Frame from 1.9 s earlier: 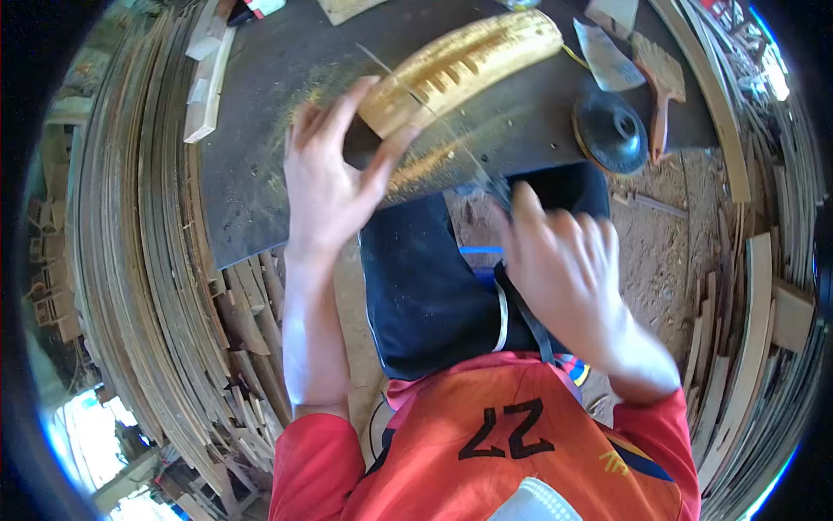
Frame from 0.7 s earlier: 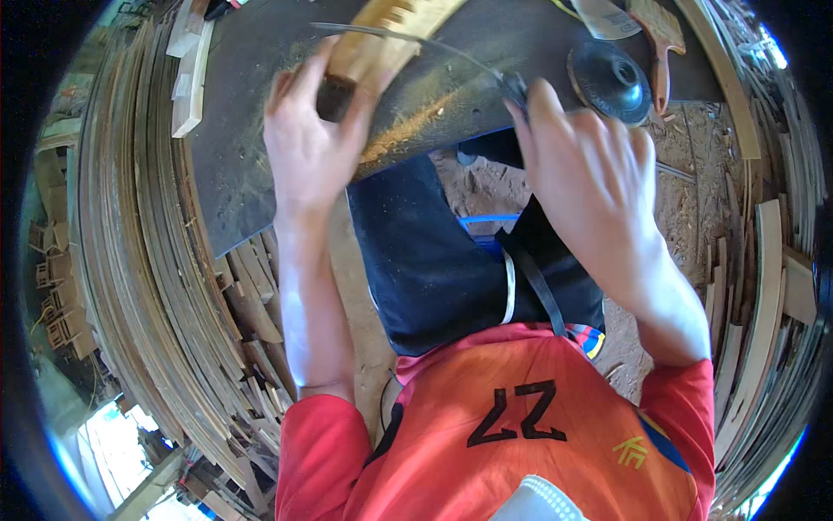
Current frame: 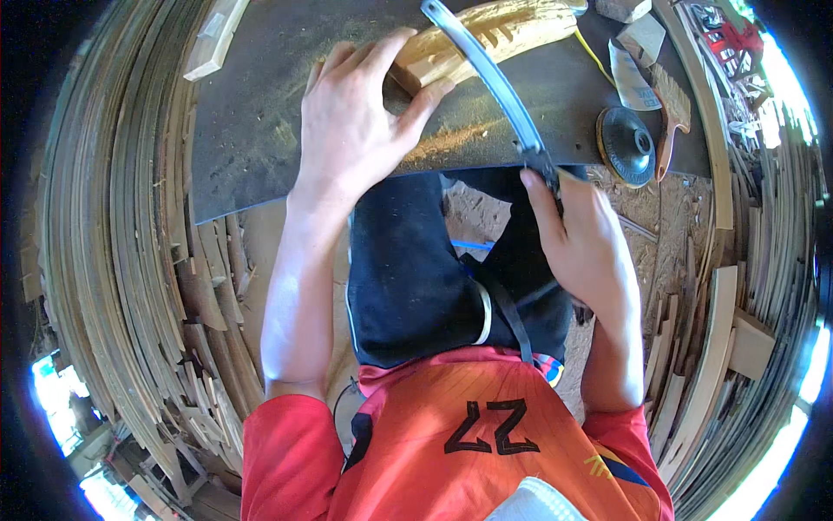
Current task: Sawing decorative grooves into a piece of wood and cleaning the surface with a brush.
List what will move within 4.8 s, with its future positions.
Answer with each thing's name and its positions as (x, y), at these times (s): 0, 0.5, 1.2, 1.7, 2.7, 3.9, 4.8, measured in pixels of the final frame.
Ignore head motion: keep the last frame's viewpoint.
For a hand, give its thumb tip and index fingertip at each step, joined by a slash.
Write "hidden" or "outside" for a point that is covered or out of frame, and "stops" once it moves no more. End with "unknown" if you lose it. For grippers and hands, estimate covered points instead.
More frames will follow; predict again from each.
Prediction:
curved grooved wood piece: (484, 33) (484, 39) (509, 48) (491, 43) (489, 44) (503, 63) (488, 56)
folding hand saw: (528, 141) (486, 92) (519, 150) (482, 123) (482, 139) (495, 146) (477, 107)
left hand: (436, 84)/(403, 35) (430, 89)/(407, 37) (446, 108)/(423, 49) (432, 101)/(403, 44) (426, 101)/(409, 43) (438, 109)/(417, 50) (430, 102)/(405, 47)
right hand: (526, 174)/(539, 198) (481, 139)/(510, 155) (514, 197)/(537, 216) (483, 159)/(505, 185) (507, 198)/(519, 193) (497, 195)/(522, 210) (485, 156)/(504, 181)

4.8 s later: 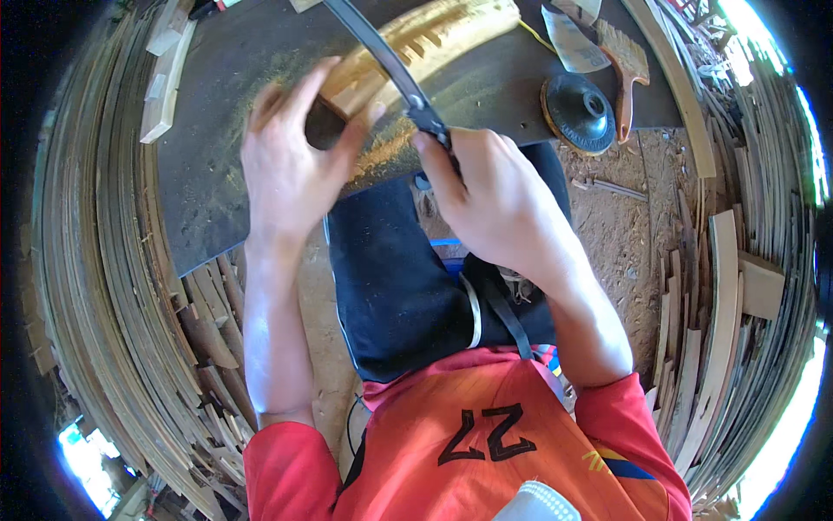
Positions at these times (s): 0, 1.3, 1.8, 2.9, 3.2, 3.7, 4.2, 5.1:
curved grooved wood piece: (419, 46) (379, 39) (417, 30) (387, 38) (427, 48) (447, 40) (354, 58) (329, 63)
folding hand saw: (415, 100) (426, 79) (466, 121) (404, 85) (410, 107) (484, 136) (568, 158) (595, 227)
left hand: (369, 106)/(334, 57) (374, 106)/(336, 54) (366, 101)/(330, 54) (365, 101)/(332, 52) (381, 118)/(349, 63) (382, 117)/(348, 60) (269, 123)/(248, 105) (265, 133)/(240, 97)
right hand: (431, 149)/(460, 169) (443, 131)/(472, 147) (457, 143)/(477, 150) (447, 144)/(452, 147) (464, 170)/(474, 163) (501, 180)/(522, 190) (561, 205)/(562, 222) (580, 264)/(583, 279)

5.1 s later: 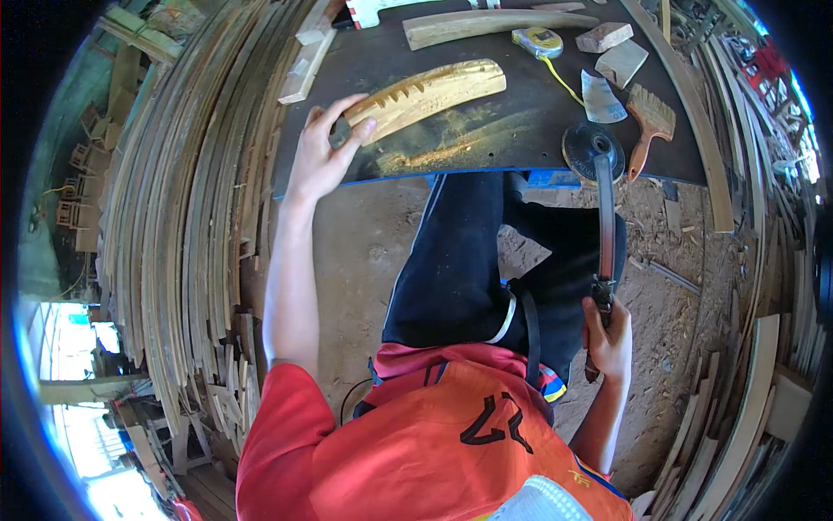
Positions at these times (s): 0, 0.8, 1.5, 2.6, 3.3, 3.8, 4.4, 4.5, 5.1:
curved grooved wood piece: (424, 95) (437, 97) (436, 97) (444, 100) (449, 105) (442, 105) (452, 105) (444, 106) (452, 103)
folding hand saw: (605, 268) (522, 161) (437, 133) (446, 166) (455, 142) (438, 148) (448, 152) (420, 135) (457, 158)
left hand: (373, 126)/(363, 99) (398, 143)/(377, 105) (408, 139)/(385, 104) (401, 138)/(381, 107) (407, 143)/(390, 106) (405, 139)/(392, 102) (410, 141)/(397, 103) stops
right hand: (585, 298)/(587, 315) (534, 192)/(543, 170) (453, 157)/(468, 150) (466, 184)/(469, 177) (457, 168)/(471, 162) (444, 179)/(461, 179) (454, 174)/(466, 171) (437, 169)/(450, 163) (450, 188)/(458, 183)

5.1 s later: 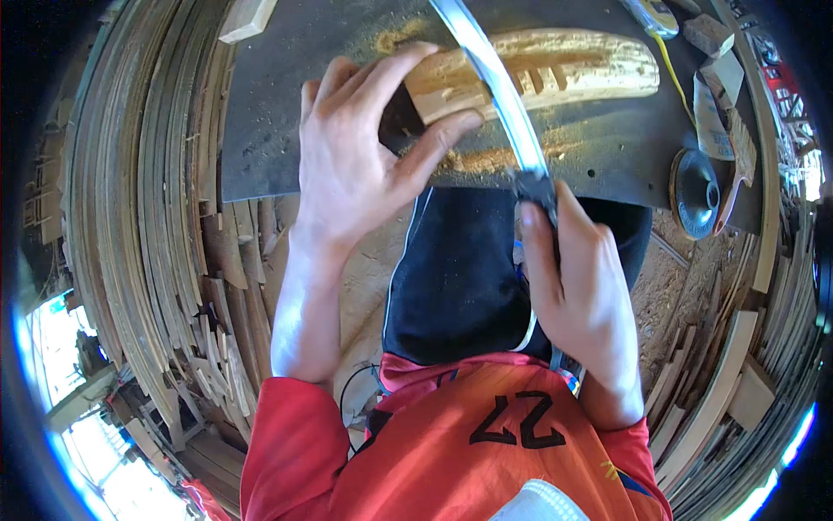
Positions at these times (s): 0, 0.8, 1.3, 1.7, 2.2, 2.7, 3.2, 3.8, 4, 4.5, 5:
curved grooved wood piece: (536, 69) (525, 68) (533, 71) (534, 59) (528, 57) (533, 57) (517, 46) (534, 56) (535, 56) (540, 65) outside
folding hand saw: (531, 162) (491, 142) (550, 195) (572, 203) (508, 165) (548, 199) (473, 187) (554, 151) (536, 174) (670, 168) (692, 247)
left hand: (453, 123)/(432, 54) (455, 120)/(428, 57) (453, 123)/(427, 56) (460, 119)/(429, 53) (456, 114)/(425, 48) (456, 112)/(426, 48) (450, 108)/(419, 50) (457, 116)/(429, 50) (465, 117)/(432, 51) (469, 117)/(438, 51) (463, 13)/outside
right hand: (520, 215)/(527, 199) (505, 208)/(524, 206) (545, 228)/(562, 236) (550, 253)/(570, 262) (510, 217)/(534, 224) (548, 251)/(568, 254) (522, 230)/(541, 240) (541, 225)/(552, 235) (524, 228)/(550, 235) (650, 218)/(662, 212) (669, 287)/(679, 281)

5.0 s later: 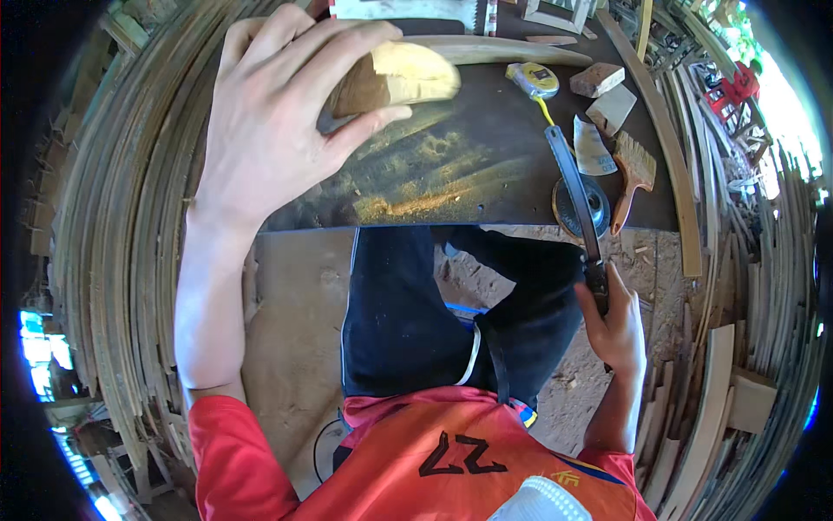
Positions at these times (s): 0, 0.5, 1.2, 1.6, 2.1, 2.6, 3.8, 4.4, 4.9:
curved grooved wood piece: (397, 76) (341, 77) (330, 48) (410, 98) (387, 103) (370, 92) (391, 130) (395, 107) (456, 71)
folding hand saw: (592, 250) (587, 280) (556, 282) (546, 272) (532, 266) (602, 227) (629, 107) stops
wide brush with orange handle: (634, 176) (634, 176) (634, 176) (634, 176) (634, 176) (634, 176) (634, 176) (634, 167) (542, 75)
left hand: (380, 118)/(394, 43) (299, 114)/(298, 54) (300, 69)/(283, 20) (335, 141)/(374, 79) (310, 146)/(334, 89) (315, 142)/(320, 87) (288, 182)/(282, 136) (335, 127)/(320, 105) (406, 61)/(413, 20)
right hand: (578, 288)/(590, 282) (569, 307)/(581, 309) (541, 315)/(558, 307) (534, 310)/(552, 306) (523, 302)/(543, 300) (592, 265)/(606, 258) (658, 194)/(643, 176) (636, 185)/(632, 167) (550, 73)/(531, 67)

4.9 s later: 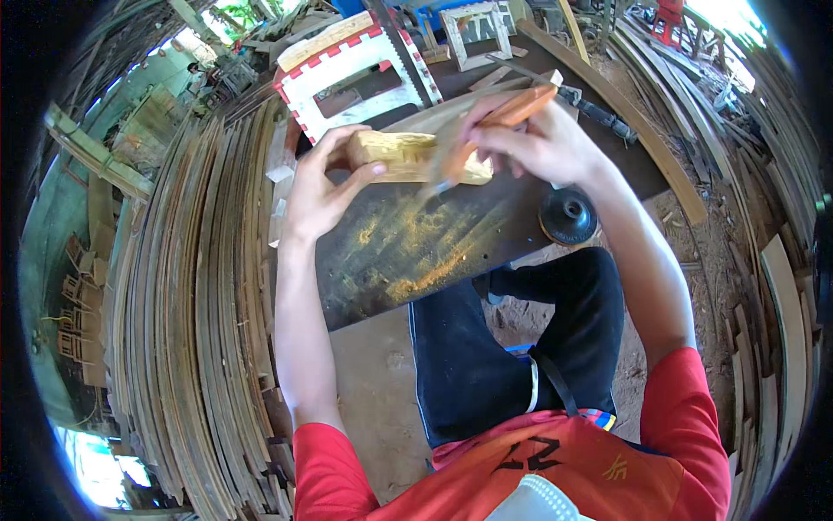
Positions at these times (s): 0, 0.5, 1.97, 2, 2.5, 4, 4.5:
curved grooved wood piece: (416, 156) (399, 153) (384, 218) (386, 215) (393, 217) (380, 234) (382, 231)
wide brush with orange handle: (471, 137) (444, 137) (448, 200) (450, 194) (459, 214) (492, 189) (472, 204)
left hand: (375, 168)/(365, 132) (370, 157)/(359, 124) (346, 240)/(331, 234) (345, 241)/(331, 235) (343, 240)/(338, 236) (335, 274)/(305, 243) (364, 286)/(326, 245)
right hand: (473, 135)/(460, 135) (452, 145)/(436, 146) (435, 235)/(421, 228) (433, 242)/(418, 237) (456, 229)/(440, 214) (488, 207)/(476, 201) (470, 218)/(458, 211)

